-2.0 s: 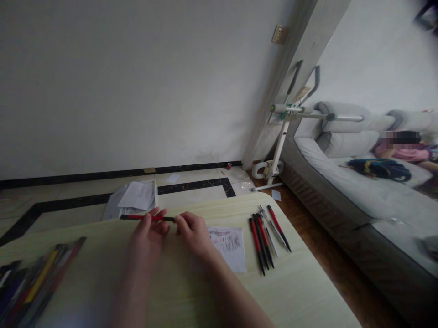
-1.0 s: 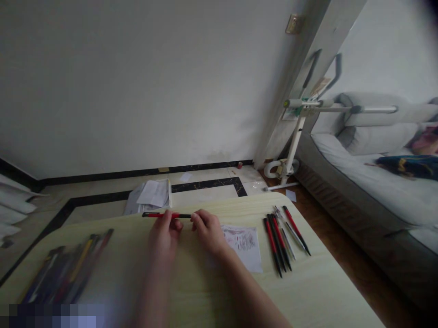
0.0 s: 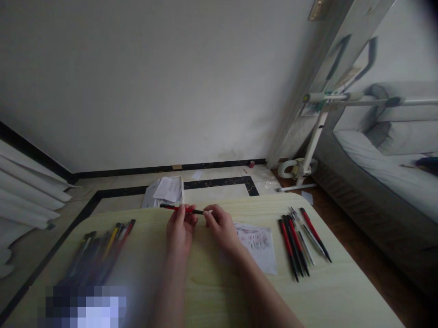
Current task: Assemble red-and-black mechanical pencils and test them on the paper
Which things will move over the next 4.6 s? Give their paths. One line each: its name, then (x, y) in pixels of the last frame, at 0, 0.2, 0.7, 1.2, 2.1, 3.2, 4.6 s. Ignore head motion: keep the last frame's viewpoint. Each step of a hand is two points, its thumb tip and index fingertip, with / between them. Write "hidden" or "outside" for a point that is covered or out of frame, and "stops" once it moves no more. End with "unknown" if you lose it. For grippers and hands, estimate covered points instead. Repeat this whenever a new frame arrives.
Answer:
red-and-black mechanical pencil: (185, 210) (186, 208) (187, 209) (185, 208) (193, 223) (268, 223) (271, 221)
small scribbled white paper: (255, 247) (255, 247) (255, 247) (255, 247) (255, 247) (240, 246) (226, 229)
left hand: (185, 206)/(188, 205) (185, 206)/(188, 206) (188, 207)/(192, 205) (185, 207)/(190, 208) (190, 209)/(184, 198) (220, 227)/(222, 217) (227, 234)/(223, 215)
right hand: (206, 213)/(204, 213) (206, 215)/(203, 214) (209, 212)/(206, 215) (205, 217)/(202, 222) (196, 231)/(196, 244) (244, 213)/(252, 217) (254, 212)/(259, 222)

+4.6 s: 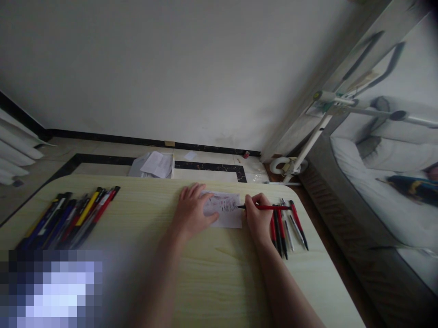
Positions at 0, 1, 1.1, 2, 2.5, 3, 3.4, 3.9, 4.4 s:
red-and-black mechanical pencil: (264, 207) (261, 205) (261, 205) (265, 205) (245, 214) (240, 214) (237, 208) (242, 196) (268, 212)
left hand: (217, 214)/(216, 195) (217, 214)/(215, 195) (218, 214)/(215, 196) (218, 214)/(216, 195) (232, 218)/(224, 218) (231, 222)/(225, 218) (228, 215)/(222, 212) (207, 190)/(209, 194) (192, 188)/(199, 186)
right hand: (249, 196)/(252, 207) (246, 196)/(251, 206) (246, 196)/(251, 206) (249, 193)/(250, 201) (245, 198)/(246, 194) (243, 201)/(241, 193) (242, 208)/(240, 192) (241, 201)/(239, 191) (265, 212)/(265, 197)

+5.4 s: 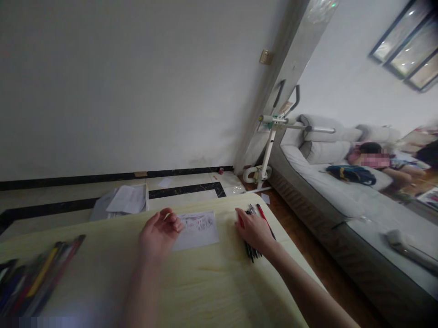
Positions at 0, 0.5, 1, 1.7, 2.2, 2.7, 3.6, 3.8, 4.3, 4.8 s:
red-and-black mechanical pencil: (244, 237) (247, 232) (249, 229) hidden hidden hidden hidden hidden hidden hidden
bunch of red, black and silver pencils: (256, 228) (256, 228) (258, 227) (258, 226) (262, 223) (265, 212) (262, 216) (263, 217) (259, 215) (259, 217)
right hand: (238, 222)/(237, 210) (246, 231)/(245, 225) (250, 234)/(258, 215) (256, 224)/(256, 220) (255, 219)/(254, 217) (255, 203)/(258, 208) (250, 211)/(252, 216) (250, 211)/(253, 219) (248, 211)/(249, 210) (247, 212)/(249, 215)

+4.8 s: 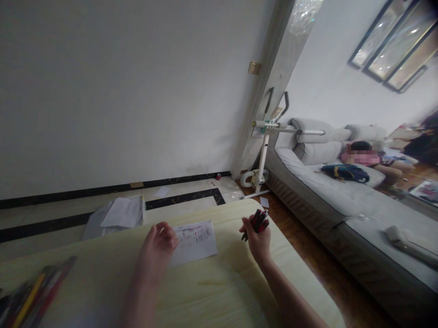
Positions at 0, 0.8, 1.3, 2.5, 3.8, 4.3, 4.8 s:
right hand: (245, 219)/(247, 222) (247, 220)/(248, 212) (250, 223)/(255, 221) (254, 219)/(256, 212) (246, 220)/(248, 204) (250, 230)/(256, 220) (253, 223)/(255, 219)

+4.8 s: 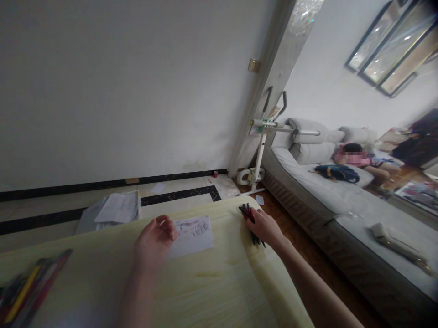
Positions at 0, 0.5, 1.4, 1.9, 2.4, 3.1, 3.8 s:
right hand: (248, 219)/(251, 215) (251, 216)/(251, 216) (243, 218)/(246, 214) (242, 216)/(242, 209) (238, 216)/(239, 202) (233, 214)/(229, 199) (234, 211)/(231, 208)

